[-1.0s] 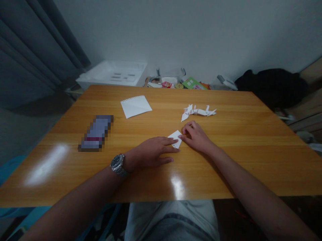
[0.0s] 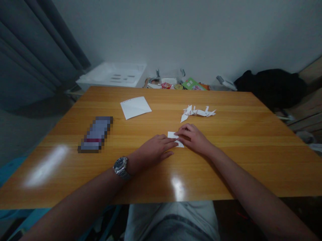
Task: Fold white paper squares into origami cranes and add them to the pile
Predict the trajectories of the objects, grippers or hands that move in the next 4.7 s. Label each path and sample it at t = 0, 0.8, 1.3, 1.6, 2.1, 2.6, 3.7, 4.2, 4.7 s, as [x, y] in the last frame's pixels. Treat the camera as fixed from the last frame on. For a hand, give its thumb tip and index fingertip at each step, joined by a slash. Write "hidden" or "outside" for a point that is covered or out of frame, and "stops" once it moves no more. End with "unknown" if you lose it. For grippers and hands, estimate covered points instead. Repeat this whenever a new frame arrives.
left hand: [174, 153]/[179, 145] [172, 146]/[171, 143] [171, 146]/[171, 144] [171, 143]/[170, 143] [170, 141]/[172, 140] [172, 147]/[176, 139] [173, 150]/[177, 139] stops
right hand: [178, 138]/[175, 135] [175, 151]/[173, 140] [176, 148]/[173, 142] [176, 145]/[175, 143] [176, 142]/[174, 143] [179, 138]/[175, 137] [182, 140]/[175, 134] [186, 138]/[179, 132] [185, 137]/[179, 135]

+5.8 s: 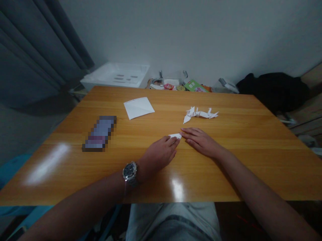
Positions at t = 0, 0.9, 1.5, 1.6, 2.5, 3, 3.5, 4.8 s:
left hand: [177, 150]/[180, 141] [177, 150]/[179, 141] [177, 151]/[180, 141] [177, 151]/[181, 141] [177, 152]/[180, 141] [176, 159]/[179, 144] [177, 158]/[180, 143] [177, 152]/[179, 141]
right hand: [188, 141]/[180, 135] [187, 142]/[180, 137] [190, 137]/[183, 130] [189, 138]/[183, 130] [183, 153]/[177, 136] [187, 142]/[179, 133] [186, 142]/[180, 128] [188, 140]/[181, 133]

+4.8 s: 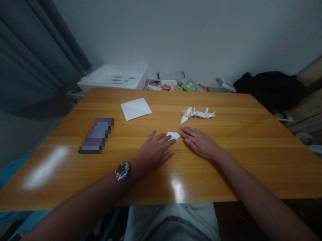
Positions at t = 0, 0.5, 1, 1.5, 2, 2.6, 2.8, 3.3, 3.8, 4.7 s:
left hand: [175, 153]/[176, 141] [172, 147]/[173, 137] [172, 147]/[172, 137] [172, 147]/[172, 137] [170, 140]/[169, 136] [172, 137]/[168, 134] [171, 137]/[169, 134] [172, 137]/[170, 138] stops
right hand: [186, 141]/[179, 133] [183, 150]/[176, 142] [183, 139]/[176, 135] [175, 138]/[175, 132] [175, 139]/[176, 132] [174, 137]/[175, 138] [175, 136]/[176, 138] [174, 137]/[175, 140] stops

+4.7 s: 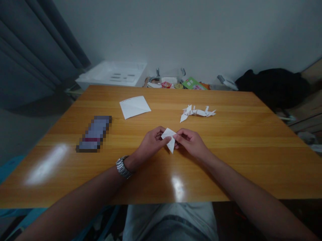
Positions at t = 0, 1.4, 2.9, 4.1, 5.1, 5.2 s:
partly folded white origami paper: [170, 139] [173, 140] [174, 137] [174, 132] [170, 139] [171, 140]
left hand: [173, 138]/[169, 137] [172, 136]/[172, 137] [173, 137]/[172, 136] [167, 132]/[167, 130] [172, 137]/[169, 137] [172, 138]/[169, 138]
right hand: [173, 136]/[175, 140] [175, 135]/[177, 135] [176, 134]/[177, 133] [178, 133]/[175, 134] [175, 136]/[175, 138] [175, 136]/[175, 139]

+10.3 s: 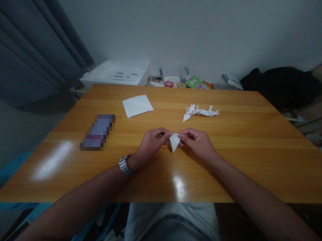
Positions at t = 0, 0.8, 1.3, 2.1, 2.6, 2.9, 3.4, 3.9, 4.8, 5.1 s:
left hand: [173, 134]/[171, 138] [175, 138]/[170, 140] [173, 136]/[172, 131] [168, 136]/[166, 136] [171, 144]/[172, 137] [170, 137]/[166, 140] [167, 141]/[169, 137] [168, 142]/[171, 139] [169, 144]/[172, 144] [169, 142]/[171, 140]
right hand: [178, 135]/[178, 139] [176, 138]/[176, 135] [178, 138]/[177, 130] [176, 144]/[172, 139] [174, 145]/[171, 137] [174, 145]/[171, 136] [175, 142]/[174, 139] [178, 143]/[175, 145] [177, 151]/[175, 150] [176, 147]/[177, 148]

